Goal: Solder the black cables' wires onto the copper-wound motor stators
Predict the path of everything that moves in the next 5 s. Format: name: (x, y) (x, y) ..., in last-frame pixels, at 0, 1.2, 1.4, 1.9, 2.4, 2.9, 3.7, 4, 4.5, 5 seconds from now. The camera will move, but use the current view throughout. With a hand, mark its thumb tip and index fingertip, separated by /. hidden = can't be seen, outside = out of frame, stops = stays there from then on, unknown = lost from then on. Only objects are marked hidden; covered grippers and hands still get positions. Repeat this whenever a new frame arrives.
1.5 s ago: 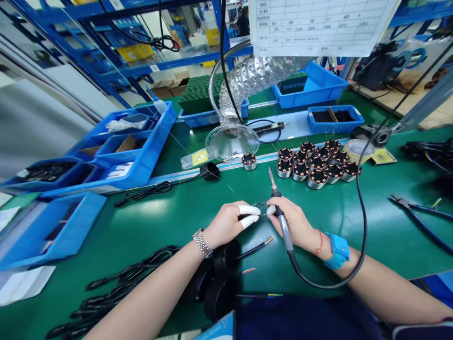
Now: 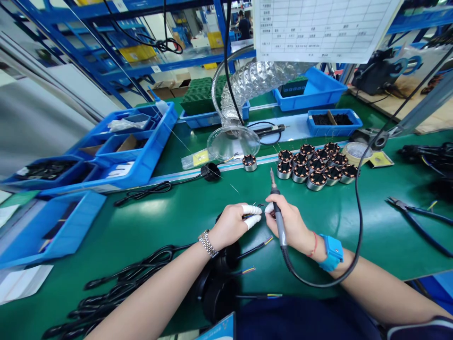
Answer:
soldering iron: (279, 217) (255, 175) (254, 176) (317, 186) (340, 186) (321, 202) (293, 222) stops
copper-wound motor stator: (274, 212) (252, 174) stops
copper-wound motor stator: (316, 179) (316, 179) (316, 179) (316, 179) (319, 180) (302, 199) (284, 219) stops
black cable with round cap: (163, 253) (158, 196) stops
left hand: (259, 218)/(264, 214) (127, 205)/(128, 206) (137, 204)/(138, 204) (106, 218)/(115, 189) (193, 209)/(199, 195) (226, 210)/(233, 198) (271, 207)/(264, 212) (274, 205)/(268, 210) (270, 213)/(265, 218) (275, 217)/(266, 226)
right hand: (270, 215)/(265, 202) (252, 181)/(243, 169) (254, 181)/(245, 169) (307, 186)/(307, 172) (329, 190)/(333, 173) (307, 208)/(307, 189) (284, 230)/(281, 211) stops

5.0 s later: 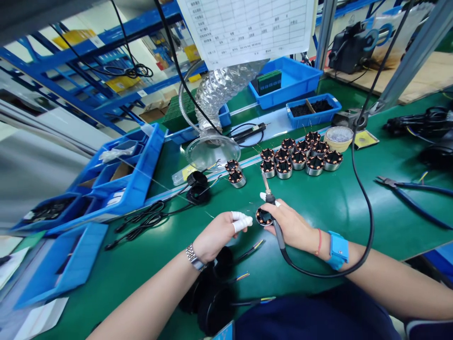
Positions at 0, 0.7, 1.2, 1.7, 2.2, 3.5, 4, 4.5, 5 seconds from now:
soldering iron: (276, 222) (278, 214) (271, 217) (254, 236) (263, 230) (264, 226) (263, 231) (259, 232) (258, 228)
copper-wound motor stator: (265, 216) (269, 211) (256, 214) (252, 226) (256, 226) (254, 220) (253, 222) stops
black cable with round cap: hidden (152, 292) (160, 285) (162, 282) stops
left hand: (254, 218)/(247, 229) (239, 262)/(236, 261) (228, 231)/(232, 225) (218, 243)/(233, 231) (228, 237)/(234, 241) (235, 234)/(237, 241) (235, 234)/(238, 244) (234, 232)/(238, 240) (234, 230)/(236, 238)
right hand: (268, 227)/(260, 211) (268, 221)/(264, 203) (258, 219)/(254, 205) (244, 237)/(234, 229) (239, 236)/(246, 215) (244, 230)/(245, 210) (244, 231)/(242, 218) (243, 231)/(235, 220) (242, 228)/(236, 216)

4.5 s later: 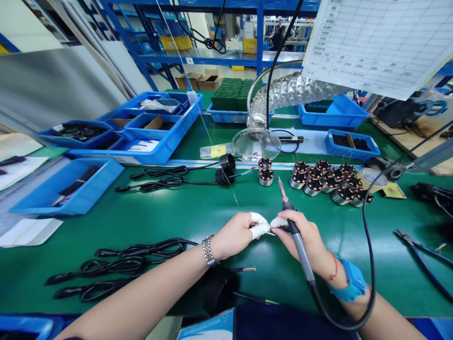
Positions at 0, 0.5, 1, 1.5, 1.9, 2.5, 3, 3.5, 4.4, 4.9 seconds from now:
soldering iron: (297, 238) (297, 234) (310, 226) (332, 242) (342, 231) (337, 228) (336, 226) (335, 225) (337, 222) (340, 223)
copper-wound motor stator: (287, 226) (287, 223) (293, 219) (288, 229) stops
black cable with round cap: (168, 246) (170, 245) (173, 244) (180, 242) (185, 239) (185, 239) stops
left hand: (270, 228)/(268, 237) (270, 226)/(267, 234) (267, 216)/(264, 221) (270, 218)/(267, 221) (270, 217)/(268, 219) stops
right hand: (277, 230)/(277, 217) (277, 227)/(278, 214) (295, 228)/(298, 208) (307, 229)/(303, 216) (314, 224)/(307, 221) (310, 222)/(303, 219) (309, 221)/(303, 217) (310, 220)/(304, 216) (311, 218)/(305, 214) (316, 217)/(310, 212)

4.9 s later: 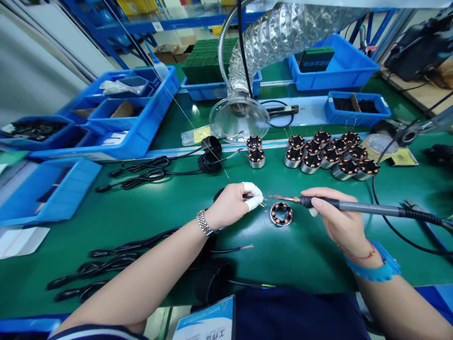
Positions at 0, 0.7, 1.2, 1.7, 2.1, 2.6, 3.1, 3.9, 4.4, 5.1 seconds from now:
soldering iron: (341, 205) (342, 210) (302, 225) (295, 224) (299, 220) (301, 222) (301, 222) (292, 233) (287, 226) (287, 219)
black cable with round cap: (159, 237) (158, 238) (150, 243) (115, 257) (142, 247) (143, 249) (143, 248) (139, 249) (139, 248) (147, 245)
left hand: (262, 201)/(261, 204) (261, 201)/(260, 203) (263, 202)/(259, 209) (245, 210)/(253, 209) (247, 206)/(253, 198) (255, 213)/(257, 215) (260, 217)/(266, 219) (259, 208)/(259, 215) (259, 212)/(258, 217) (259, 207)/(258, 213)
right hand: (312, 200)/(305, 194) (315, 198)/(311, 183) (281, 216)/(276, 206) (273, 214)/(269, 201) (272, 214)/(274, 196) (271, 214)/(276, 194) (269, 213)/(274, 193) (268, 221)/(271, 203) (270, 214)/(263, 203) (271, 213)/(265, 200)

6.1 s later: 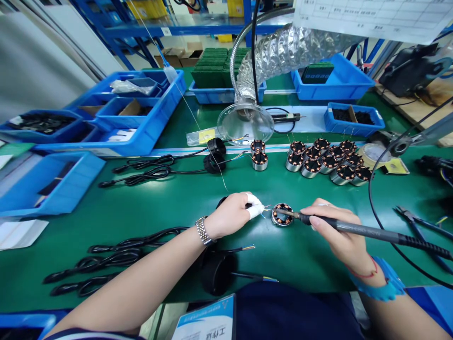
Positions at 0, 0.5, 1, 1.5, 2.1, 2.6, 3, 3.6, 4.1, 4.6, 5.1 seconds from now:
soldering iron: (340, 225) (336, 223) (334, 221) (334, 222) (334, 224) (335, 223) (338, 223) (341, 220) (331, 232) (294, 233) (296, 235)
black cable with round cap: (160, 237) (161, 237) (161, 236) (162, 235) (163, 235) (163, 234) (163, 235) (162, 235) (163, 234) (157, 237) (134, 245)
left hand: (263, 209)/(262, 215) (264, 209)/(263, 216) (264, 208)/(263, 214) (265, 208)/(263, 214) (264, 208)/(263, 214) (265, 207)/(263, 213) (264, 207)/(263, 213) (265, 207)/(263, 213) (265, 207)/(263, 213) (269, 209)/(263, 216) (250, 215)/(257, 217)
right hand: (311, 221)/(302, 214) (308, 218)/(298, 213) (308, 216)/(298, 211) (308, 218)/(298, 212) (307, 221)/(298, 214) (308, 221)/(300, 213) (311, 219)/(301, 212) (312, 211)/(312, 196) (304, 213)/(302, 209) (278, 223)/(274, 211) (279, 222)/(274, 214)

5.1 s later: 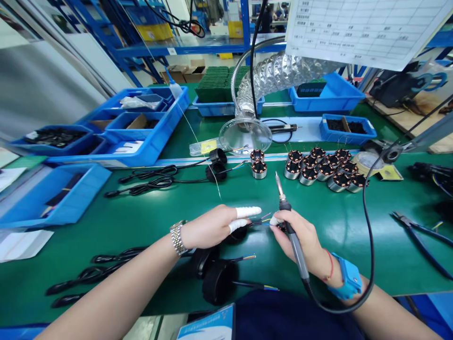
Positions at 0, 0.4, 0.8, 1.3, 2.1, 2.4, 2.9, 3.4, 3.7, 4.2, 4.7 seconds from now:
soldering iron: (294, 241) (301, 237) (299, 239) (293, 244) (345, 260) (343, 261) (341, 259) (338, 259) (337, 261) (339, 260) (342, 260)
black cable with round cap: (142, 252) (163, 247) (164, 248) (164, 248) (169, 246) stops
left hand: (250, 222)/(257, 224) (264, 228)/(269, 231) (268, 231)/(270, 234) (265, 224)/(267, 228) (267, 228)/(267, 235) (267, 228)/(267, 234) (264, 228)/(266, 235) (265, 227)/(267, 234) stops
right hand: (278, 229)/(273, 220) (275, 231)/(278, 214) (276, 231)/(278, 216) (280, 234)/(273, 224) (322, 251)/(313, 235) (321, 253)/(309, 243) (317, 251)/(307, 242) (314, 253)/(304, 243) (315, 252)/(303, 244) (319, 253)/(307, 244) (322, 255)/(310, 243)

